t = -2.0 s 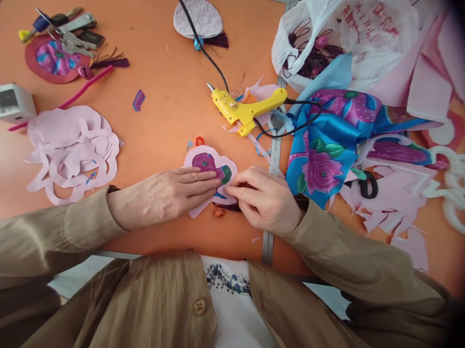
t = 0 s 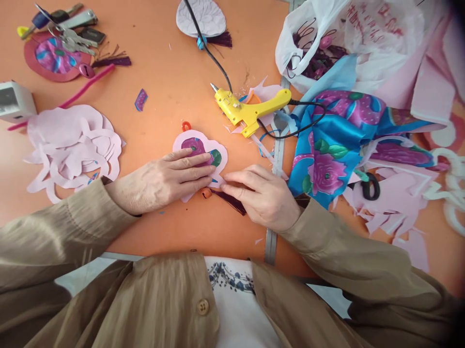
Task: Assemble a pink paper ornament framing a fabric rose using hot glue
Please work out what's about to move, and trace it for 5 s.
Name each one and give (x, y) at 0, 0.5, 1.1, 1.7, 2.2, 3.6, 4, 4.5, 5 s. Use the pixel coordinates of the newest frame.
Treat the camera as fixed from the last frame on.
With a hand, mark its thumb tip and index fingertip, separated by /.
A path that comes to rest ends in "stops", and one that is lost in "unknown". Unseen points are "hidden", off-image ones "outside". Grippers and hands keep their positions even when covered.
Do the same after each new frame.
pink paper ornament with fabric rose and tassel: (199, 161) (195, 162) (193, 163) (194, 165) (196, 170) (195, 174) stops
left hand: (193, 191)/(217, 184) (167, 140)/(183, 133) (168, 129)/(180, 128) (172, 134)/(186, 135) (171, 136)/(189, 131) (179, 152)/(180, 158) (184, 150)/(179, 160) (180, 153)/(180, 162) (179, 152)/(179, 162)
right hand: (233, 189)/(220, 188) (239, 186)/(220, 188) (203, 141)/(198, 135) (195, 142)/(191, 138) (199, 139)/(196, 144) (201, 148)/(199, 157) (201, 149)/(198, 153) (210, 142)/(204, 145) (267, 121)/(234, 110)

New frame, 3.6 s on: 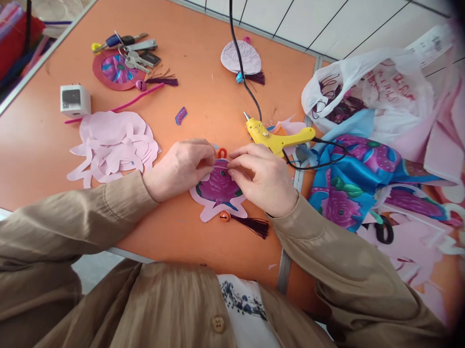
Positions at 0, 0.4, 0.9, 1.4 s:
right hand: (231, 165)/(228, 173) (229, 166)/(227, 169) (242, 162)/(236, 163) (295, 151)/(266, 136)

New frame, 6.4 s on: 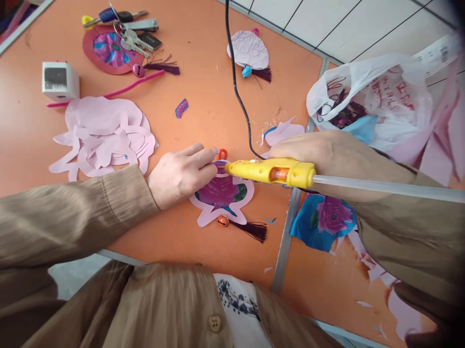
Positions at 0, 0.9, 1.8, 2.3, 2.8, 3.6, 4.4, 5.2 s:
yellow hot glue gun: (270, 171) (275, 171) (268, 167) (268, 172) (291, 156) (272, 150) (279, 149) (279, 149)
right hand: (274, 167)/(292, 169) (275, 169)/(297, 171) (276, 167)/(295, 167) (272, 171)/(292, 171) (294, 162)/(285, 143) (295, 151)/(276, 129) (240, 180)/(226, 166) (241, 178)/(229, 169)

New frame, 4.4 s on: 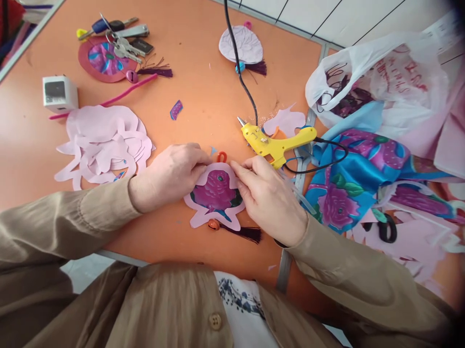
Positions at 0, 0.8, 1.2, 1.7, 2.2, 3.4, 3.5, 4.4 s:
pink paper ornament with fabric rose and tassel: (216, 193) (215, 194) (215, 194) (217, 194) (222, 192) (223, 193) (222, 192) (224, 185)
right hand: (238, 179)/(224, 165) (239, 177)/(227, 168) (237, 178)/(226, 167) (228, 169)/(228, 176) (231, 166)/(233, 176) (232, 164)/(237, 176) (231, 164)/(235, 175) (243, 158)/(246, 173)

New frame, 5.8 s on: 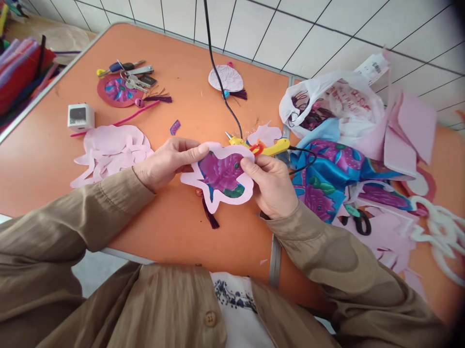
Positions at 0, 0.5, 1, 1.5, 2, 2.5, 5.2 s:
pink paper ornament with fabric rose and tassel: (221, 173) (218, 184) (220, 193) (219, 193) (217, 197) (217, 196) (221, 206)
yellow hot glue gun: (256, 147) (256, 147) (256, 147) (256, 147) (256, 147) (255, 155) (245, 181)
left hand: (221, 148)/(207, 168) (215, 175)/(209, 179) (221, 184)/(210, 186) (220, 191)/(213, 187) (213, 189)/(213, 183) (205, 167)/(207, 165) (211, 201)/(207, 200)
right hand: (236, 159)/(237, 166) (236, 171)/(236, 160) (224, 179)/(237, 188) (221, 179)/(243, 191) (222, 185)/(240, 194) (271, 159)/(259, 160) (249, 179)/(248, 184)

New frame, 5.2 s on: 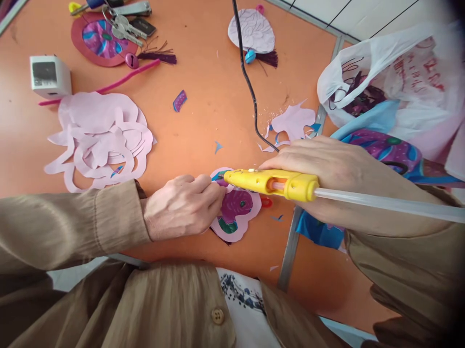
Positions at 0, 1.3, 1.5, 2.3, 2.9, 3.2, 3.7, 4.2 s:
yellow hot glue gun: (272, 183) (302, 182) (307, 177) (277, 139) (278, 136) stops
left hand: (221, 201)/(214, 196) (223, 200)/(215, 195) (221, 198)/(221, 191) (219, 192)/(217, 191) (217, 178)/(213, 182) (219, 171)/(213, 176) (236, 185)/(228, 160) (246, 193)/(217, 189)
right hand: (274, 178)/(269, 183) (300, 179)/(280, 174) (301, 178)/(281, 166) (297, 141)/(273, 107) (249, 192)/(243, 167) (242, 194)/(234, 158) (249, 190)/(234, 167) (239, 194)/(236, 183)

